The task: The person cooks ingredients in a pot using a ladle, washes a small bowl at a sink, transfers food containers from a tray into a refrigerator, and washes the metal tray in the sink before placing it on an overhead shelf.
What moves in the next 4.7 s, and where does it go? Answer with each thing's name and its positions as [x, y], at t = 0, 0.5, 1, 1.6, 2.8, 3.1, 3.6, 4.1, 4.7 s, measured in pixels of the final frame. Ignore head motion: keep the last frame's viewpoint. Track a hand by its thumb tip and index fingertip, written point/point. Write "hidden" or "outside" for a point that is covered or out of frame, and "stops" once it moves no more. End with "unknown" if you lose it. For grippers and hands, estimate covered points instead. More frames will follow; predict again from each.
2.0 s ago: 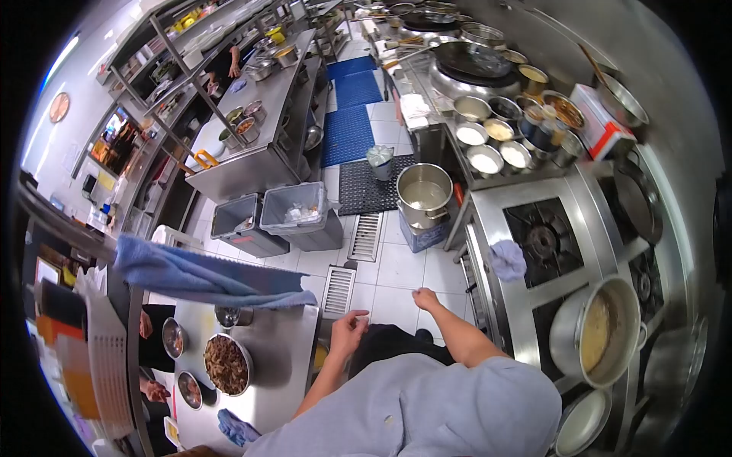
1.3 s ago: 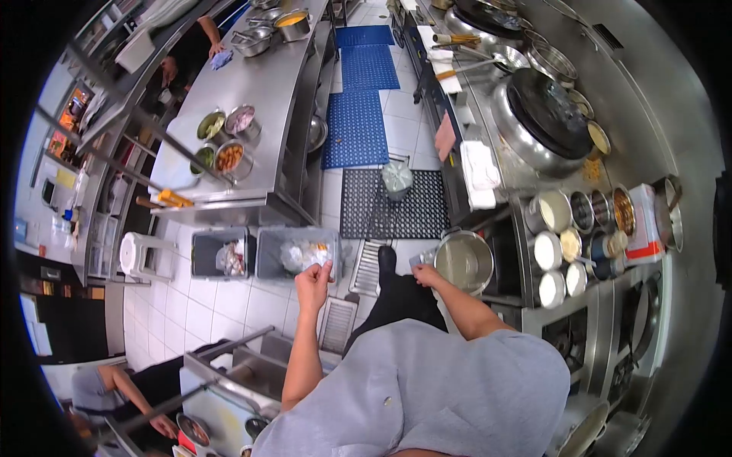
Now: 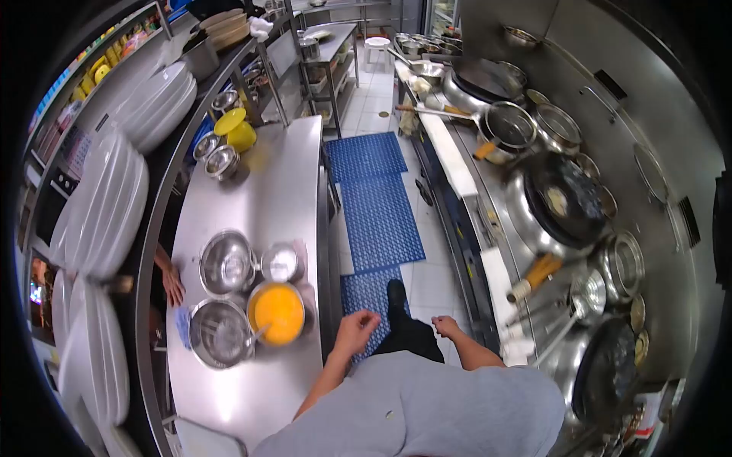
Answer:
large round aluminum pot lid: [319, 35] [319, 35] [319, 35] [319, 35] [374, 13] [415, 40] [388, 115] [411, 186] [437, 402]
left hand: [378, 319]/[374, 318] [338, 156]/[338, 160] [338, 69]/[334, 75] [334, 29]/[336, 32] [361, 24]/[363, 24] [384, 36]/[393, 37] [399, 86]/[400, 93] [430, 150]/[420, 157] [489, 320]/[489, 323]
right hand: [431, 317]/[434, 323] [369, 160]/[374, 166] [359, 97]/[363, 105] [356, 57]/[358, 63] [377, 55]/[374, 60] [401, 62]/[406, 63] [385, 125]/[390, 135] [399, 194]/[399, 198] [419, 404]/[411, 404]

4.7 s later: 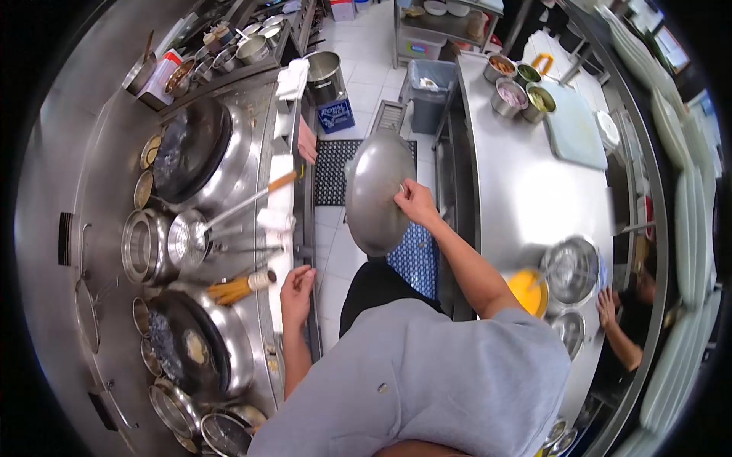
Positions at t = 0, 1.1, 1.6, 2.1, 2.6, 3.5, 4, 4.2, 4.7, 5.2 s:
large round aluminum pot lid: [380, 192] [379, 12] outside outside [270, 12] [264, 18] stops
crumpled lavender cloth: hidden [293, 5] [293, 5] [283, 17] [283, 19] stops
left hand: [310, 274]/[310, 269] [349, 8]/[344, 9] outside [294, 11]/[287, 10] [292, 11]/[284, 10] outside outside outside outside outside
right hand: [399, 194]/[406, 195] [387, 7]/[392, 8] outside outside [266, 8]/[265, 11] outside outside outside outside outside

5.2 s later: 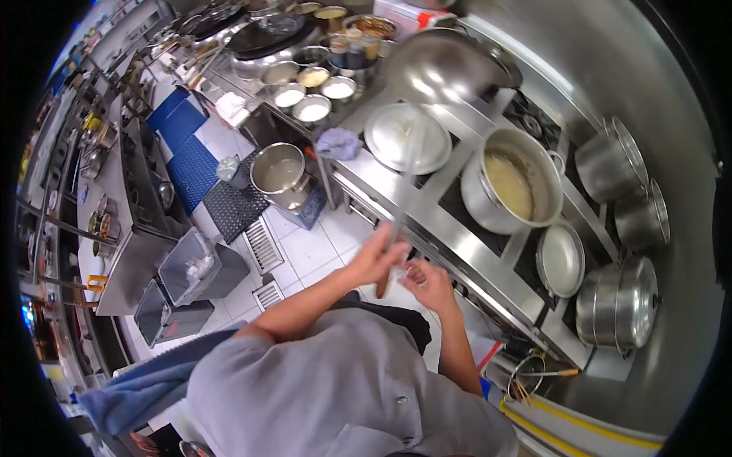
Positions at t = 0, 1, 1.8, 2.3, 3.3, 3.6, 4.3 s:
long steel ladle with wooden handle: [408, 177] [236, 93] [222, 85] [227, 83] [230, 81] [230, 83] [226, 87]
left hand: [403, 246]/[402, 239] [220, 110]/[226, 116] [205, 95]/[211, 98] [211, 93]/[217, 96] [211, 94]/[217, 97] stops
right hand: [405, 276]/[411, 267] [315, 62]/[317, 64] [306, 65]/[305, 64] [307, 60]/[306, 60] [313, 57]/[315, 60] [310, 71]/[308, 68] [310, 75]/[308, 73]

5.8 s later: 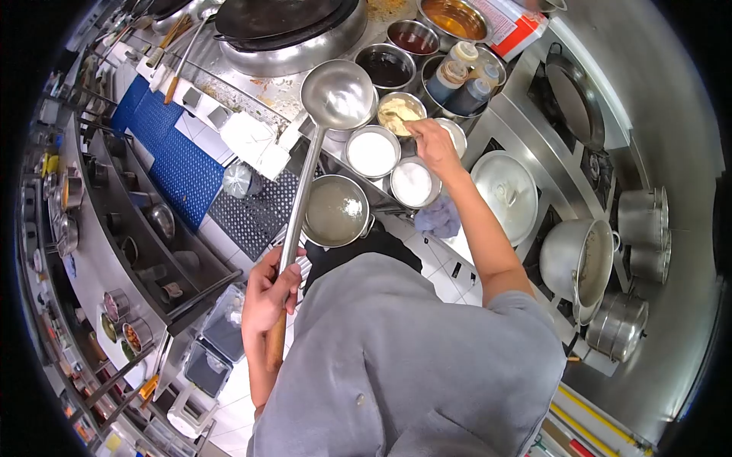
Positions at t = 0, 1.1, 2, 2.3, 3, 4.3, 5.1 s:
long steel ladle with wooden handle: [302, 194] [316, 190] [344, 181] [331, 176] [349, 167] [350, 171] [324, 169]
small metal spoon: [401, 119] [419, 124] [430, 118] [414, 126] [415, 108] [418, 102] [417, 124]
left hand: [298, 265]/[304, 255] [312, 257]/[317, 251] [343, 218]/[349, 221] [330, 215]/[334, 217] [337, 199]/[349, 204] [338, 202]/[350, 210] [321, 204]/[328, 208]
right hand: [416, 133]/[408, 125] [439, 121]/[430, 123] [446, 129]/[441, 125] [434, 123]/[425, 126] [435, 128]/[431, 120] [436, 121]/[432, 112] [444, 120]/[432, 123]

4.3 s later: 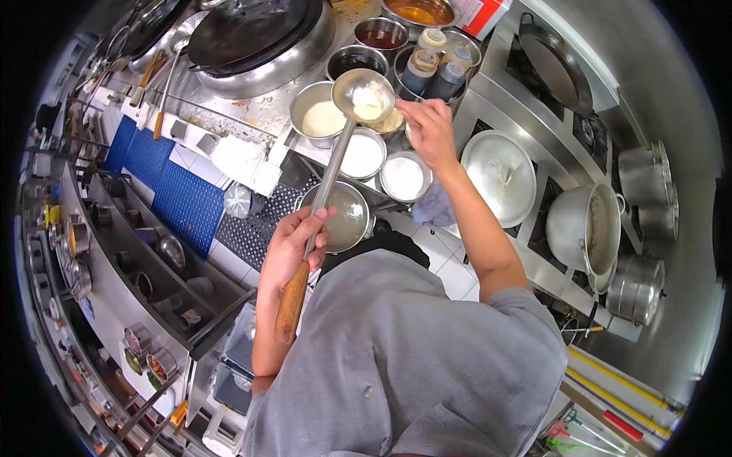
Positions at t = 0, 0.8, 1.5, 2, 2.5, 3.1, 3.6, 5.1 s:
long steel ladle with wooden handle: [329, 177] [305, 179] [301, 185] [264, 205] [260, 216] [247, 218] [257, 219] [603, 288]
small metal spoon: [388, 97] [397, 119] [393, 117] [382, 163] [365, 139] [381, 166] [371, 172] hidden
left hand: [322, 209]/[336, 215] [306, 213]/[316, 216] [295, 217]/[311, 221] [267, 240]/[277, 243] [260, 248]/[261, 260] [250, 252]/[251, 259] [253, 250]/[253, 261] [582, 298]/[575, 301]
right hand: [410, 112]/[404, 104] [422, 110]/[411, 115] [410, 135]/[407, 126] [406, 159]/[397, 159] [386, 150]/[385, 144] [408, 172]/[399, 168] [381, 180]/[382, 177] [588, 335]/[596, 321]

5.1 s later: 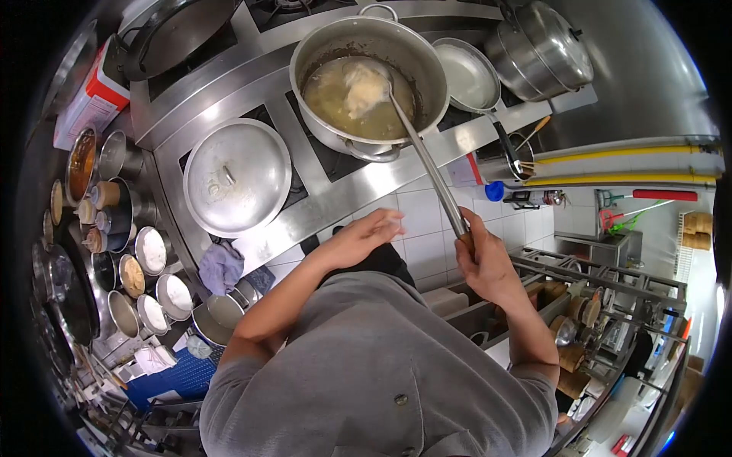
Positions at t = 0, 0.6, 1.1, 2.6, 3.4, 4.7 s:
long steel ladle with wooden handle: [426, 158] [428, 98] [430, 134] [424, 144] [443, 145] [376, 157]
left hand: [390, 221]/[402, 217] [308, 257]/[303, 259] [314, 336]/[315, 335] [298, 300]/[301, 304] [284, 301]/[284, 305] [247, 261]/[248, 267]
right hand: [463, 246]/[462, 212] [476, 133]/[474, 120] [462, 144]/[449, 151] [468, 151]/[463, 158] [476, 222]/[472, 190] [425, 216]/[420, 202]

